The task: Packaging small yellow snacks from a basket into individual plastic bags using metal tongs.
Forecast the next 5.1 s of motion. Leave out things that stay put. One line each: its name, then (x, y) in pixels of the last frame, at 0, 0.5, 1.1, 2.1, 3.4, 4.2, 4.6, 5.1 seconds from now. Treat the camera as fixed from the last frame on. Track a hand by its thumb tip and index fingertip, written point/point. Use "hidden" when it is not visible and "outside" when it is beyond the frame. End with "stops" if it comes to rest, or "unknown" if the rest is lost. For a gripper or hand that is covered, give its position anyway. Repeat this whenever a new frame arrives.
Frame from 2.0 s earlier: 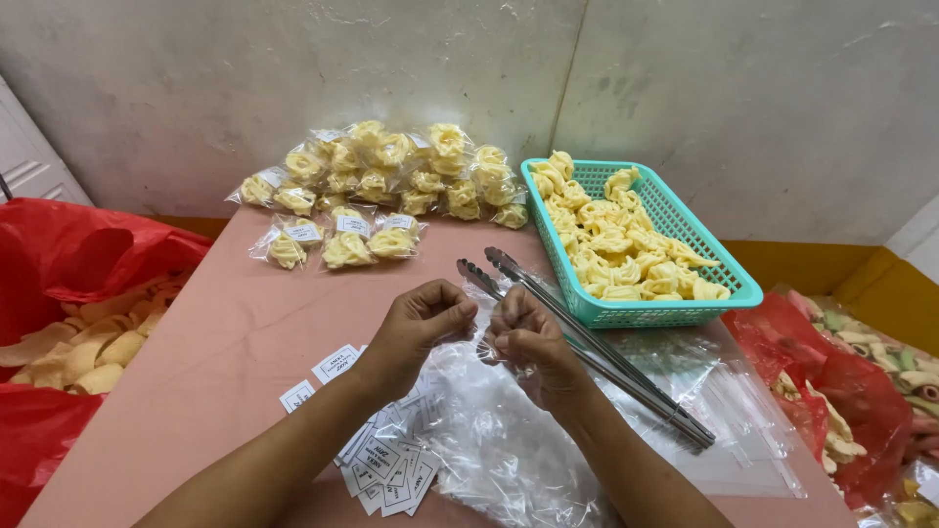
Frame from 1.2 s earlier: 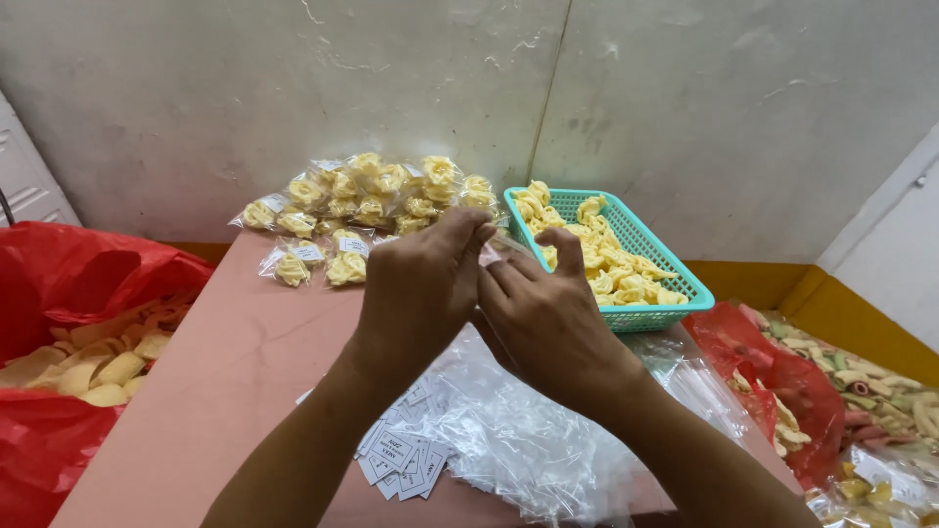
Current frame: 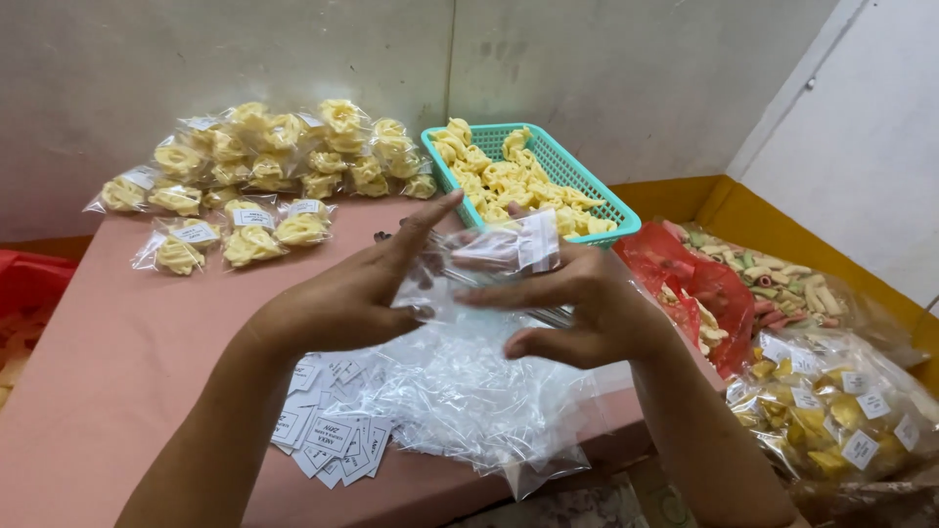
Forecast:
metal tongs: (506, 301) (490, 278) (544, 199) (577, 181) (598, 201) (650, 179) (562, 195) (604, 179)
clear plastic bag: (477, 261) (273, 178) (230, 166) (345, 250) (384, 272) (298, 225) (296, 235) (292, 240)
yellow curly snack: hidden hidden hidden (464, 0) (394, 252) (308, 260) (290, 274) (280, 279)
small yellow curly snack: hidden hidden hidden (451, 118) (464, 273) (407, 298) stops
left hand: (421, 319)/(463, 194) (223, 280)/(193, 78) (200, 275)/(112, 54) (333, 322)/(400, 197) (401, 245)/(444, 217) (229, 116)/(293, 100) (267, 125)/(317, 109) (274, 134)/(312, 109)
right hand: (505, 357)/(465, 296) (523, 316)/(540, 299) (581, 222)/(604, 227) (641, 306)/(644, 257) (653, 209)/(618, 156) (634, 196)/(655, 174) (557, 204)/(574, 190) (636, 207)/(647, 200)

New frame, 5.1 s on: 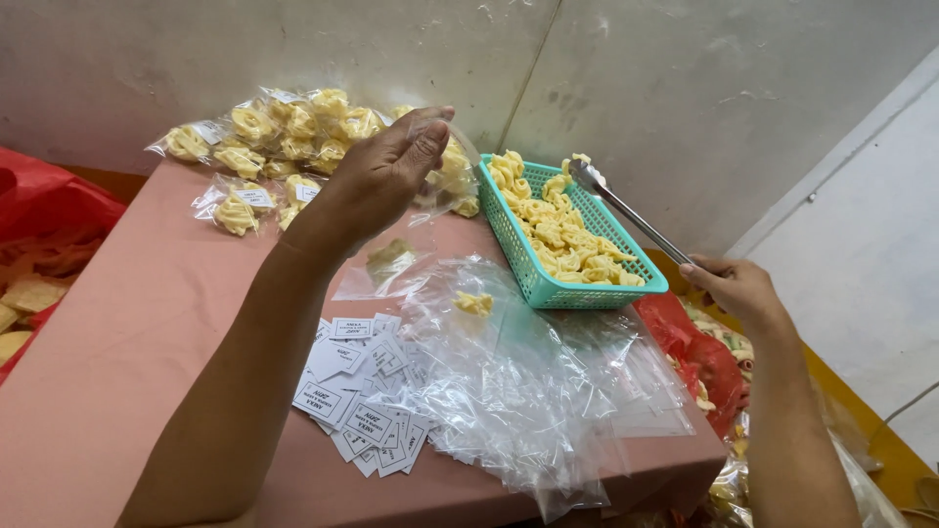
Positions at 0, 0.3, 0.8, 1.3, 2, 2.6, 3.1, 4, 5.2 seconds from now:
metal tongs: (656, 238) (669, 250) (659, 263) (691, 278) (678, 307) (669, 329) (734, 235) (708, 211) (626, 343)
clear plastic bag: (411, 227) (418, 244) (441, 261) (431, 280) (427, 258) (425, 252) (433, 258) (448, 255) (370, 232)
yellow curly snack: (390, 261) (401, 279) (427, 301) (402, 288) (394, 300) (393, 294) (407, 300) (426, 301) (339, 290)
yellow curly snack: (578, 166) (554, 164) (492, 162) (468, 195) (428, 249) (423, 247) (440, 248) (455, 257) (368, 254)
small yellow curly snack: (474, 304) (474, 304) (474, 304) (474, 304) (474, 304) (472, 308) (519, 177) (471, 206) (381, 221)
left hand: (442, 131)/(457, 115) (453, 151)/(469, 161) (459, 158)/(476, 197) (506, 208)/(529, 186) (466, 167)/(481, 156) (460, 161)/(481, 146) (462, 166)/(493, 155) (441, 138)/(484, 123) (402, 116)/(409, 102)
right hand: (682, 269)/(688, 265) (730, 303)/(722, 283) (751, 330)/(733, 282) (776, 303)/(745, 265) unknown

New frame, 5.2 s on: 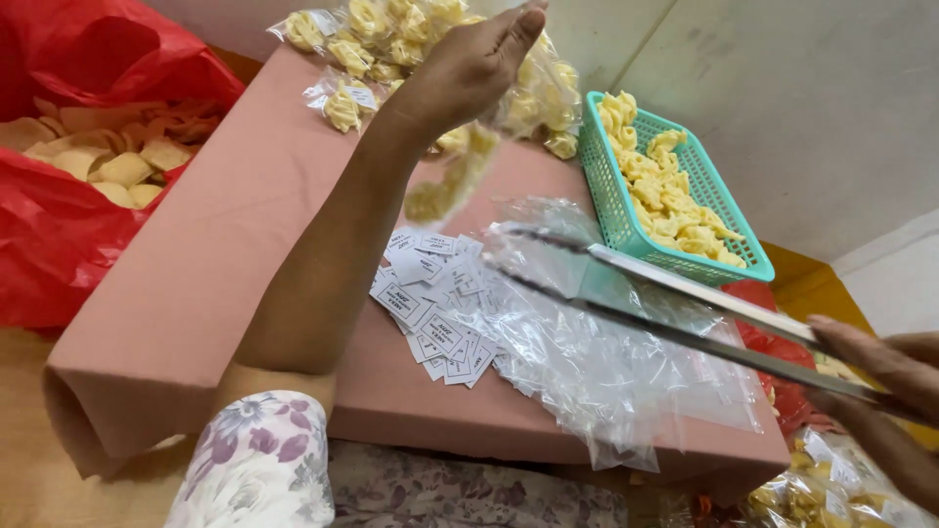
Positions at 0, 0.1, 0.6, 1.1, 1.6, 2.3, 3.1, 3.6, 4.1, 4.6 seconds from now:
metal tongs: (719, 323) (684, 340) (630, 327) (643, 308) (709, 324) (778, 350) (713, 446) (761, 450) (765, 424) (733, 400)
clear plastic bag: (469, 147) (462, 120) (438, 111) (432, 109) (473, 150) (558, 236) (494, 290) (519, 263) (529, 253) (531, 253)
yellow curly snack: (427, 202) (418, 155) (392, 163) (389, 160) (422, 185) (429, 249) (435, 304) (460, 276) (477, 275) (480, 284)
white printed paper label: hidden hidden (409, 277) (444, 226) (547, 201) (650, 179) (645, 250) (642, 285) (640, 252) (591, 249)
left hand: (538, 12)/(541, 3) outside/(525, 5) outside outside (566, 21)/outside (650, 131)/(631, 86) (467, 312)/(492, 241) (487, 279)/(483, 239) (499, 278)/(498, 230) (510, 285)/(506, 242)
right hand: (825, 396)/(820, 314) (730, 388)/(728, 325) (636, 344)/(620, 300) (690, 356)/(686, 307) (772, 397)/(764, 364) (824, 437)/(823, 400) (760, 521)/(765, 495) outside/(814, 507) (826, 518)/(824, 478) (796, 480)/(791, 448)

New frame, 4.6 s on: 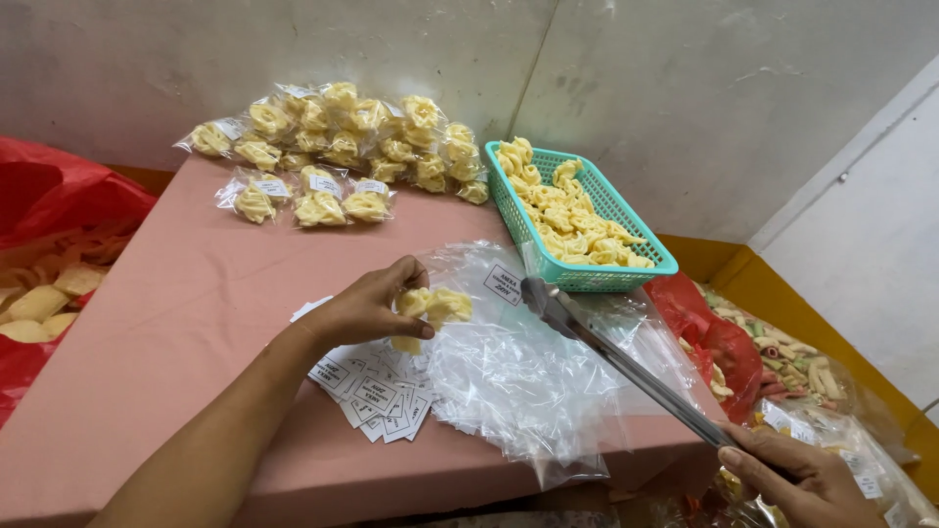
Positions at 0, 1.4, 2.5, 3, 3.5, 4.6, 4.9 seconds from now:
metal tongs: (660, 393) (678, 349) (637, 340) (621, 334) (641, 341) (622, 347) (614, 353)
yellow curly snack: (406, 340) (399, 342) (402, 351) (395, 355) (391, 352) (393, 339) (388, 336)
white printed paper label: (505, 285) (468, 307) (454, 308) (442, 309) (450, 315) (443, 295) (440, 300)
left hand: (434, 335)/(423, 296) (433, 335)/(431, 296) (443, 343)/(436, 298) (443, 350)/(438, 300) (433, 339)/(434, 301) (434, 313)/(429, 279) (431, 312)/(429, 281)
right hand: (725, 453)/(718, 425) (762, 378)/(739, 343) (710, 367)/(687, 359) (693, 358)/(680, 369) (722, 369)/(698, 352) (679, 379)/(664, 380) (683, 387)/(669, 381)

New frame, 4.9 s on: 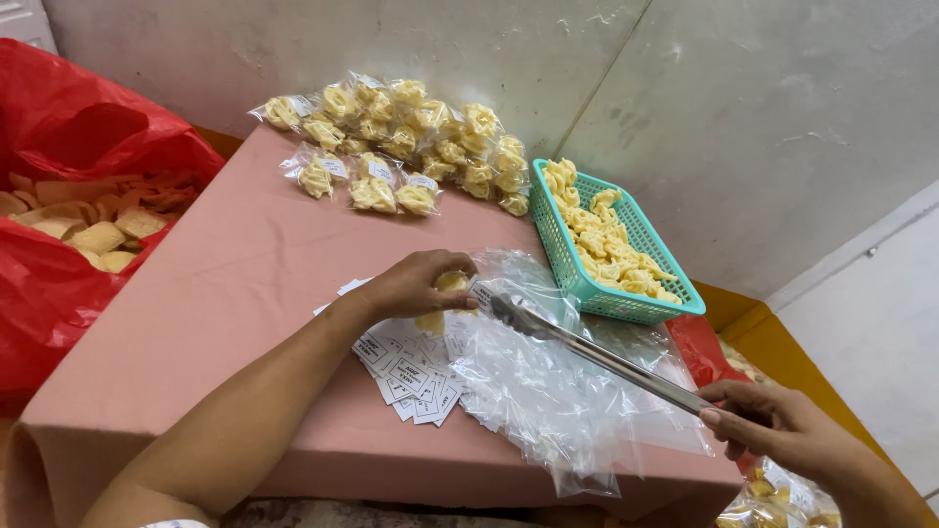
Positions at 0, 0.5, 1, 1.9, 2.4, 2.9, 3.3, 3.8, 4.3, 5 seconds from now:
metal tongs: (638, 375) (657, 366) (633, 364) (631, 383) (628, 388) (686, 343) (586, 335) (576, 322) stops
clear plastic bag: (491, 298) (492, 309) (493, 295) (495, 298) (484, 302) (476, 226) (552, 188) (600, 191) (616, 183) (595, 188)
yellow curly snack: (430, 321) (425, 329) (428, 323) (427, 325) (427, 328) (430, 278) (500, 257) (541, 253) (574, 239) (549, 241)
white printed paper label: (483, 296) (484, 310) (484, 299) (488, 290) (484, 298) (472, 217) hidden hidden hidden hidden
left hand: (476, 305)/(476, 277) (477, 316)/(476, 292) (475, 318)/(472, 278) (475, 317)/(473, 278) (477, 323)/(481, 288) (457, 233)/(469, 230) (529, 189)/(584, 224) (585, 165)/(620, 191) (584, 164)/(591, 161) (567, 148)/(552, 143)
right hand: (706, 418)/(690, 410) (724, 405)/(708, 386) (684, 407)/(675, 403) (686, 423)/(677, 425) (685, 428)/(675, 418) (740, 414)/(724, 398) (592, 345)/(612, 322) (635, 186)/(624, 185) (633, 165)/(624, 166) (600, 168)/(592, 158)

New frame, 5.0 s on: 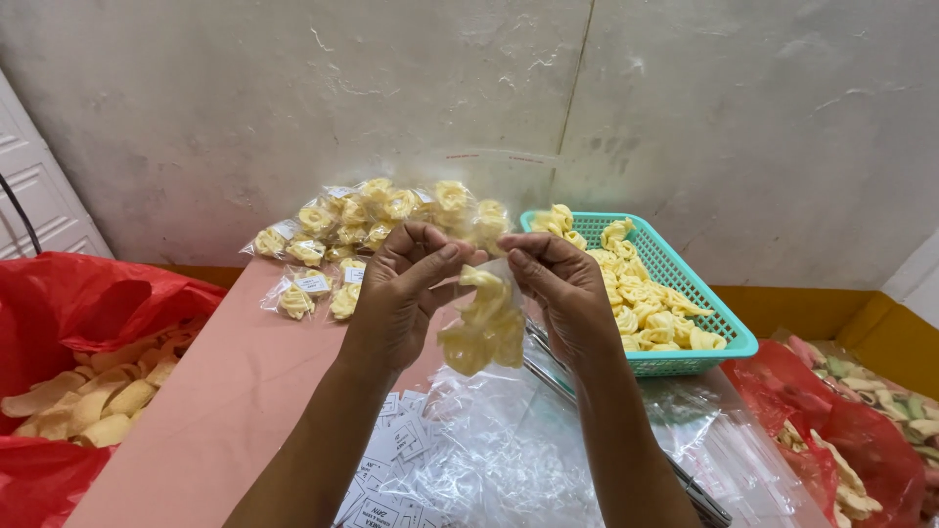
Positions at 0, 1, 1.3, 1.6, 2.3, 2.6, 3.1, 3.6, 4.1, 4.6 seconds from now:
clear plastic bag: (486, 286) (506, 284) (471, 260) (492, 258) (339, 228) (293, 276) (317, 284) stops
white printed paper label: hidden hidden hidden (495, 228) (338, 197) (297, 259) (320, 258) stops
clear plastic bag: hidden hidden hidden hidden hidden hidden hidden hidden (453, 363) (473, 353)
left hand: (456, 245)/(441, 242) (502, 307)/(497, 263) (480, 284)/(473, 238) (521, 304)/(467, 250) (354, 239)/(332, 208) (300, 279)/(276, 278) (423, 289)/(417, 286) (439, 301)/(433, 300) (452, 328)/(444, 332) (464, 302)/(454, 311)
right hand: (507, 251)/(500, 240) (554, 254)/(536, 264) (482, 291)/(509, 215) (545, 237)/(547, 198) (543, 272)/(560, 211) (603, 299)/(592, 245) (632, 295)/(625, 249) (612, 312)/(599, 266) (586, 318)/(571, 273) (568, 321)/(553, 284)

